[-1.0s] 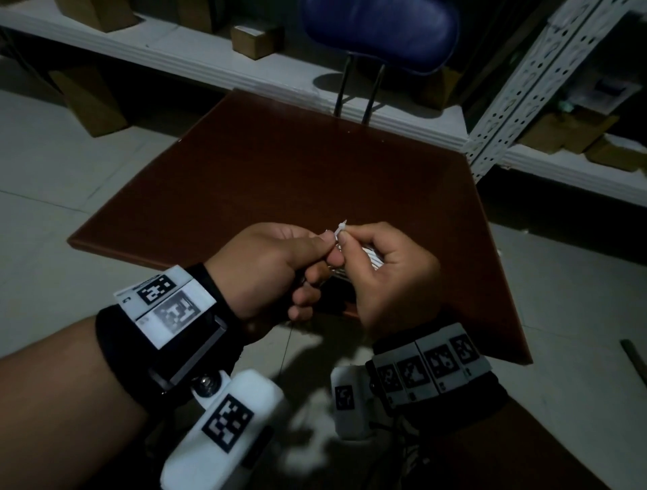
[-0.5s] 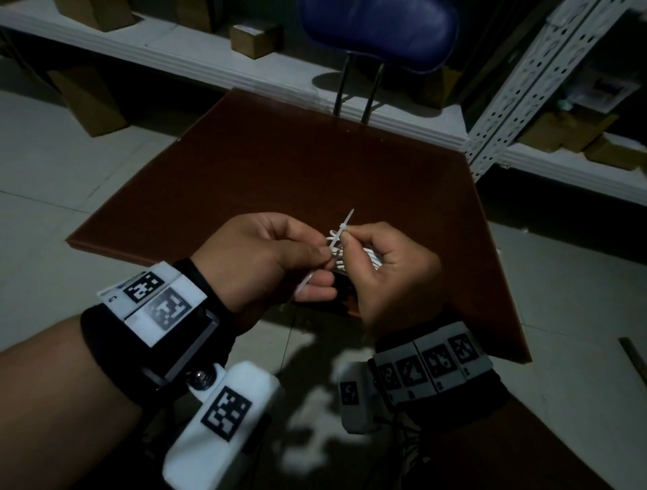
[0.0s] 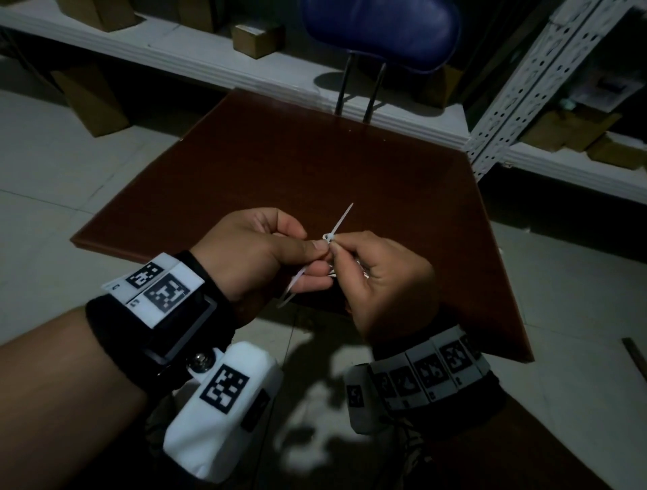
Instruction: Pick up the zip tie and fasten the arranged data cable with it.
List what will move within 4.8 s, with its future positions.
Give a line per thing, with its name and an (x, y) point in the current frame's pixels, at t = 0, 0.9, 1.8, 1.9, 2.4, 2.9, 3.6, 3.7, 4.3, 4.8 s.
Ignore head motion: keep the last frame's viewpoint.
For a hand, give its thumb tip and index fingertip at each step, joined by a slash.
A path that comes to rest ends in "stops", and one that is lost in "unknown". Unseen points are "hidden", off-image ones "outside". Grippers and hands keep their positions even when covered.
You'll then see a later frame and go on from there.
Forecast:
white zip tie: (329, 239) hidden (364, 221) (354, 216) (306, 195) (252, 184) (232, 171) (227, 170) (263, 180) (266, 206)
coiled white data cable: (349, 275) (320, 294) (327, 278) (323, 280) (309, 317) (293, 359) (315, 330) (321, 322) (389, 230) (408, 242)
left hand: (324, 251)/(309, 235) (332, 224)/(333, 219) (347, 231)/(319, 254) (338, 207)/(321, 247) (317, 204)/(319, 211) (247, 153)/(253, 156) (222, 151)/(227, 154) (216, 150)/(220, 154) (225, 156)/(231, 163) (235, 189)/(246, 201)
right hand: (343, 241)/(333, 237) (333, 243)/(320, 258) (363, 223)/(342, 233) (354, 227)/(337, 235) (313, 264)/(303, 280) (285, 302)/(282, 319) (324, 262)/(302, 290) (328, 261)/(312, 282) (375, 248)/(370, 224) (377, 265)/(369, 246)

